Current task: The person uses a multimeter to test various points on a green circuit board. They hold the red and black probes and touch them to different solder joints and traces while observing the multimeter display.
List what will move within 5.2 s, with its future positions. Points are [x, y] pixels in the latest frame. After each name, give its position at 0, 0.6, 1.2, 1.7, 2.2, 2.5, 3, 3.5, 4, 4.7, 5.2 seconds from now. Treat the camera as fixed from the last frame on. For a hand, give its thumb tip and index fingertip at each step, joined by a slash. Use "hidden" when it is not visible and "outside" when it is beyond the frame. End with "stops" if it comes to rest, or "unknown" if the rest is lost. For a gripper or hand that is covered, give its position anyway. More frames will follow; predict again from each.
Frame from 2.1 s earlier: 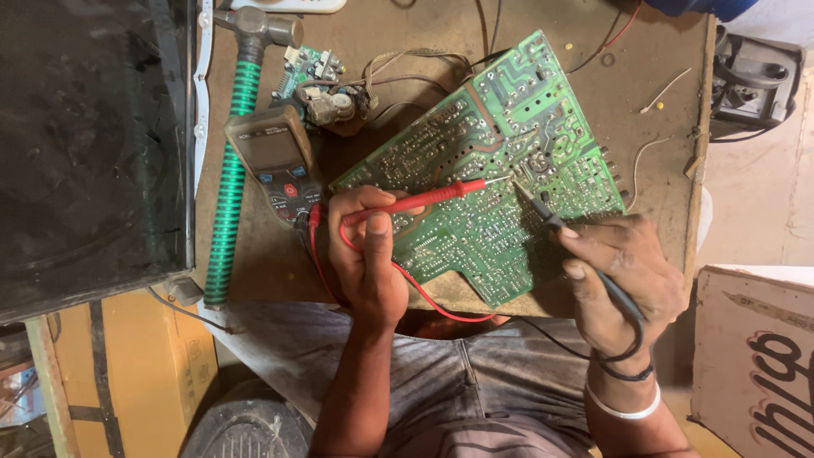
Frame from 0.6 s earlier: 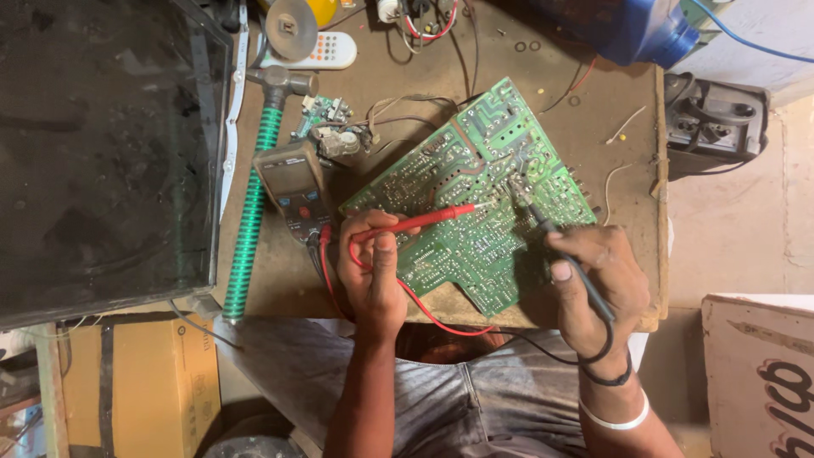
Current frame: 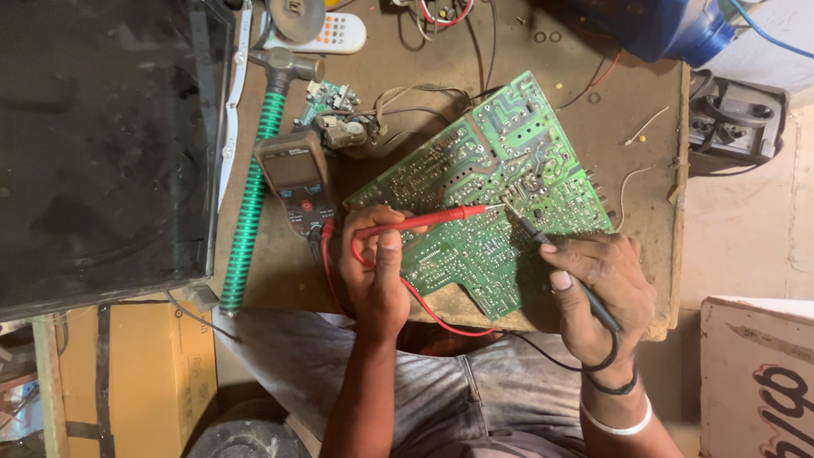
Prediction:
right hand: [554, 267]/[554, 250] [560, 263]/[559, 247] [556, 263]/[555, 244] [556, 261]/[555, 246] [555, 261]/[556, 248] [558, 260]/[557, 246] [558, 257]/[558, 239] [568, 257]/[564, 240] stops

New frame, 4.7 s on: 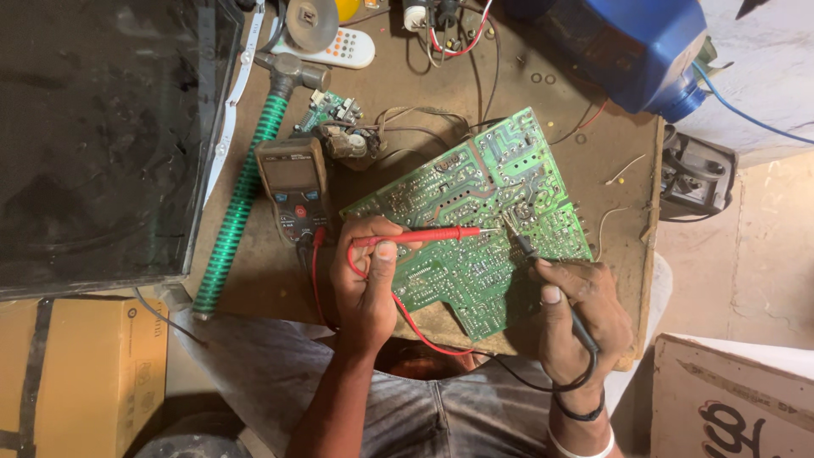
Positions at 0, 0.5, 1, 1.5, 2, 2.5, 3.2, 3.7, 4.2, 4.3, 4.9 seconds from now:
black multimeter probe: [553, 285] [556, 284] [555, 283] [554, 286] [555, 289] [558, 289] [583, 306] [586, 308] [572, 299] stops
right hand: [548, 280]/[547, 263] [553, 282]/[551, 266] [547, 281]/[547, 265] [549, 284]/[548, 267] [551, 286]/[550, 276] [552, 282]/[552, 272] [580, 295]/[577, 289] [586, 304]/[582, 295] [567, 289]/[566, 284] [568, 288]/[566, 284] [570, 285]/[571, 278]

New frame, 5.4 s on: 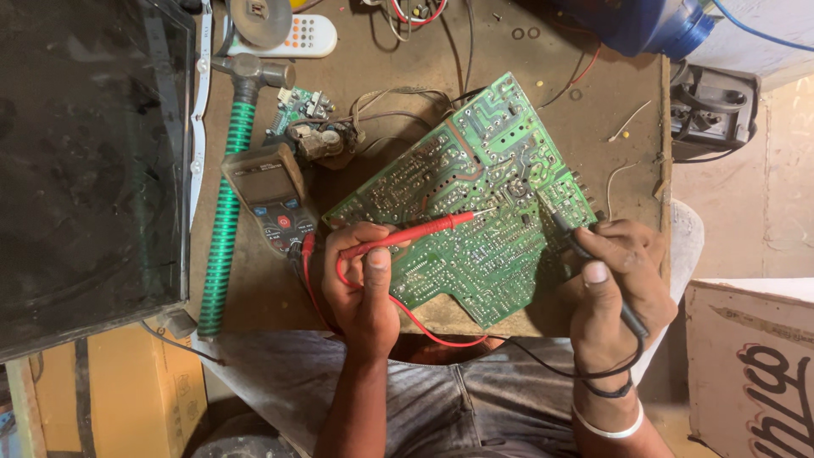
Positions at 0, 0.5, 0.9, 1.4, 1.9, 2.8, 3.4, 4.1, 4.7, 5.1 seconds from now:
black multimeter probe: [593, 262] [589, 263] [578, 265] [581, 261] [578, 259] [581, 257] [582, 257] [573, 266] [584, 268] [587, 268]
right hand: [586, 257]/[579, 237] [575, 256]/[573, 234] [568, 255]/[565, 235] [570, 251]/[569, 232] [567, 252]/[566, 233] [568, 252]/[566, 233] [568, 253]/[568, 235] [561, 260]/[560, 239] [574, 258]/[573, 238] [580, 258]/[577, 241]

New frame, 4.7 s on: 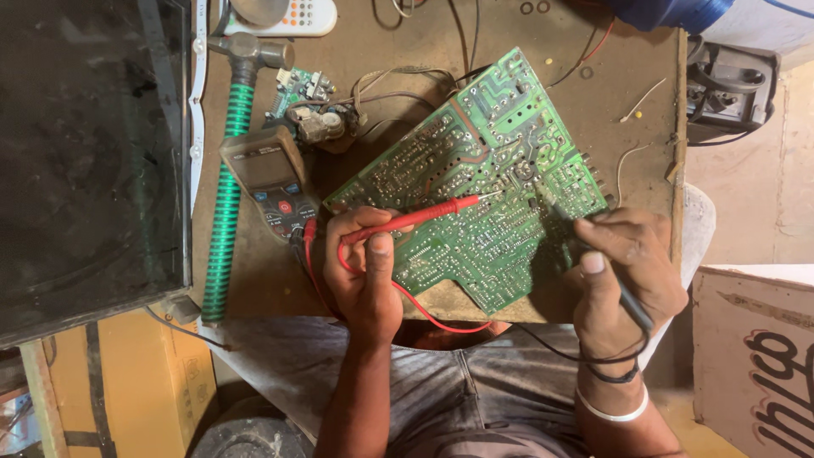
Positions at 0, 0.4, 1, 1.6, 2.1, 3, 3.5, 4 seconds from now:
black multimeter probe: [594, 254] [597, 255] [598, 262] [595, 259] [594, 268] [591, 264] [597, 259] [613, 285]
left hand: [382, 236]/[378, 216] [382, 237]/[378, 217] [382, 238]/[378, 218] [379, 248]/[375, 223] [379, 248]/[375, 223] [372, 242]/[379, 222] [375, 233]/[381, 214] [370, 251]/[377, 226]
right hand: [584, 244]/[583, 223] [590, 244]/[587, 226] [589, 253]/[585, 234] [586, 247]/[583, 224] [585, 258]/[584, 233] [584, 255]/[581, 230] [597, 255]/[588, 231] [610, 271]/[606, 246]

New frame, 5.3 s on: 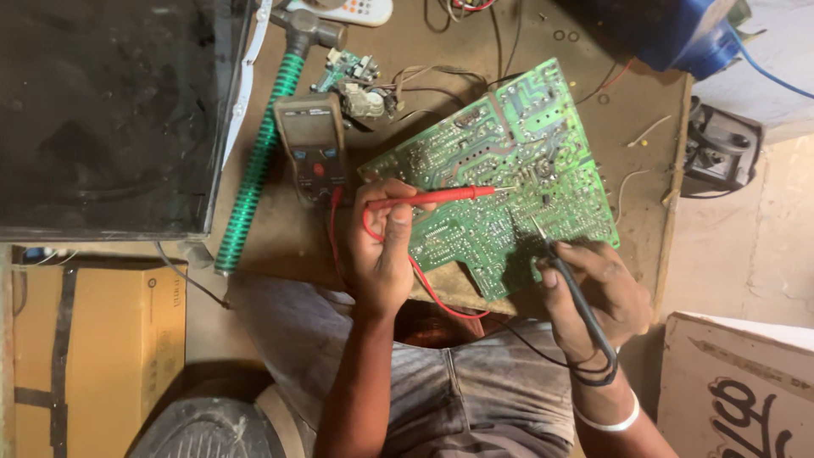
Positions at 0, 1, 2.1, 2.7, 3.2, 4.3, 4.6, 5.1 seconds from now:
red multimeter probe: [440, 196] [430, 211] [373, 248] [440, 260] [456, 268] [464, 258] [467, 259] [468, 266]
black multimeter probe: [574, 288] [557, 289] [573, 287] [576, 287] [572, 290] [569, 281] [570, 281] [563, 288]
left hand: [406, 207]/[407, 189] [419, 221]/[393, 200] [324, 304]/[343, 265] [439, 289]/[444, 267] [485, 243]/[485, 222] [494, 233]/[497, 215] stops
right hand: [548, 263]/[564, 245] [525, 256]/[540, 246] [538, 259]/[552, 250] [544, 264]/[555, 249] [536, 264]/[541, 243] [531, 252]/[538, 236] stops

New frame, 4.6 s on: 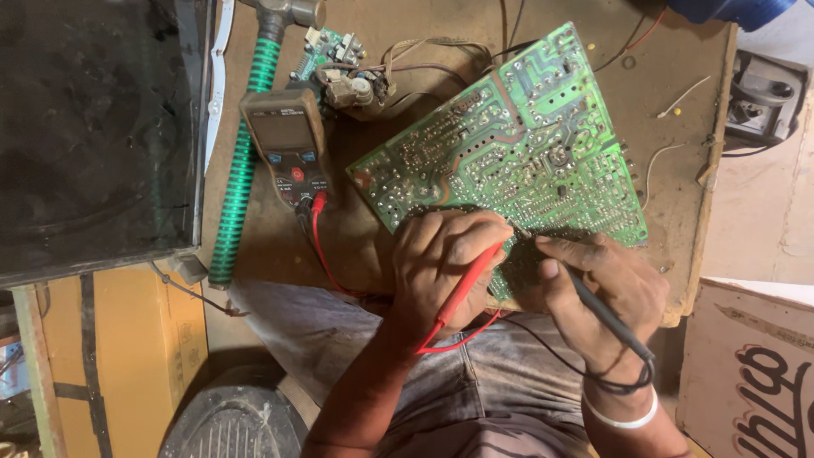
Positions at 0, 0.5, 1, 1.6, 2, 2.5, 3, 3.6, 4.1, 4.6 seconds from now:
red multimeter probe: [471, 276] [472, 284] [475, 280] [482, 274] [478, 272] [469, 280] [470, 278] [472, 279] [473, 279] [444, 287]
black multimeter probe: [586, 294] [579, 300] [593, 290] [591, 294] [586, 290] [587, 298] [595, 290] [587, 292] [574, 306] [573, 303]
left hand: [501, 244]/[503, 226] [502, 243]/[502, 227] [506, 243]/[508, 226] [511, 241]/[513, 223] [505, 243]/[507, 225] [501, 248]/[500, 230] [501, 244]/[501, 225] [501, 242]/[501, 224] [501, 242]/[501, 227] [482, 252]/[475, 235]
right hand: [544, 255]/[548, 239] [545, 259]/[547, 244] [565, 258]/[568, 248] [553, 255]/[554, 246] [556, 250]/[554, 247] [559, 259]/[560, 252] [563, 249]/[560, 256] [558, 251]/[557, 249] [544, 258]/[548, 257] [539, 262]/[547, 256]

